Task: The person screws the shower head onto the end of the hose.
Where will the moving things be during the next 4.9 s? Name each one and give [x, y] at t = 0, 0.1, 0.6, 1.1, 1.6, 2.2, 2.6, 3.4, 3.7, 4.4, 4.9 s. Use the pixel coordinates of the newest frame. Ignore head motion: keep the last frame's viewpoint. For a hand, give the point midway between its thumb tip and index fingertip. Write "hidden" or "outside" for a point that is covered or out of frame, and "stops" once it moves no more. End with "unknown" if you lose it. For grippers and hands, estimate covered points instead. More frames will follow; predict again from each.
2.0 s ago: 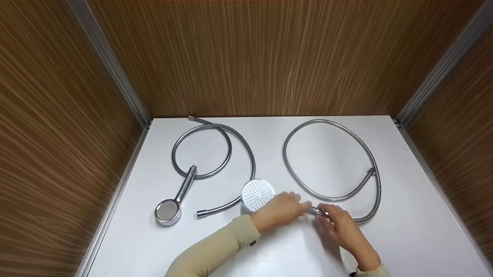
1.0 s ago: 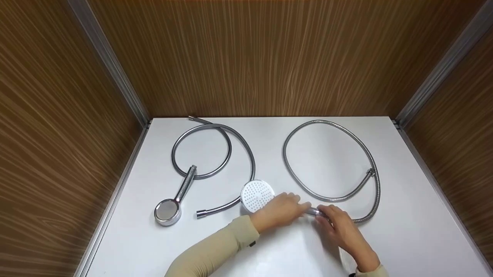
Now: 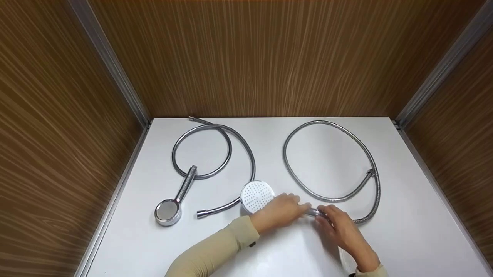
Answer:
large white-faced shower head: [270, 200] [269, 200] [270, 200] [269, 200] [270, 200] [270, 200] [270, 199] [270, 203] [271, 206] [273, 212] [273, 216]
left hand: [309, 210] [309, 209] [309, 210] [310, 209] [309, 209] [310, 210] [310, 210] [309, 212] [308, 214] [309, 220] [313, 221]
right hand: [321, 212] [320, 212] [321, 211] [321, 213] [321, 213] [321, 214] [321, 213] [320, 214] [320, 217] [322, 223] [323, 224]

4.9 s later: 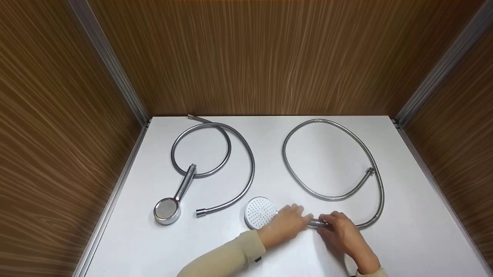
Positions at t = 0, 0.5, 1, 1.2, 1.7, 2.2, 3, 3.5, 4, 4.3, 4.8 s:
left hand: [312, 220] [306, 206] [257, 182] [239, 182] [201, 175] [186, 178] [187, 174] [190, 174] [191, 171] stops
right hand: [322, 223] [317, 215] [289, 201] [276, 197] [246, 197] [231, 200] [213, 205] [207, 205] stops

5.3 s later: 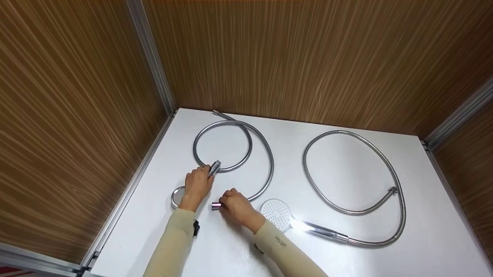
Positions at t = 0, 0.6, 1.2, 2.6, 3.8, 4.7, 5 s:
small chrome shower head: [196, 187] [194, 187] [186, 186] [183, 188] [183, 192] stops
left hand: [215, 170] [215, 172] [210, 173] [218, 182] [221, 187] stops
right hand: [226, 203] [226, 205] [226, 202] [228, 188] stops

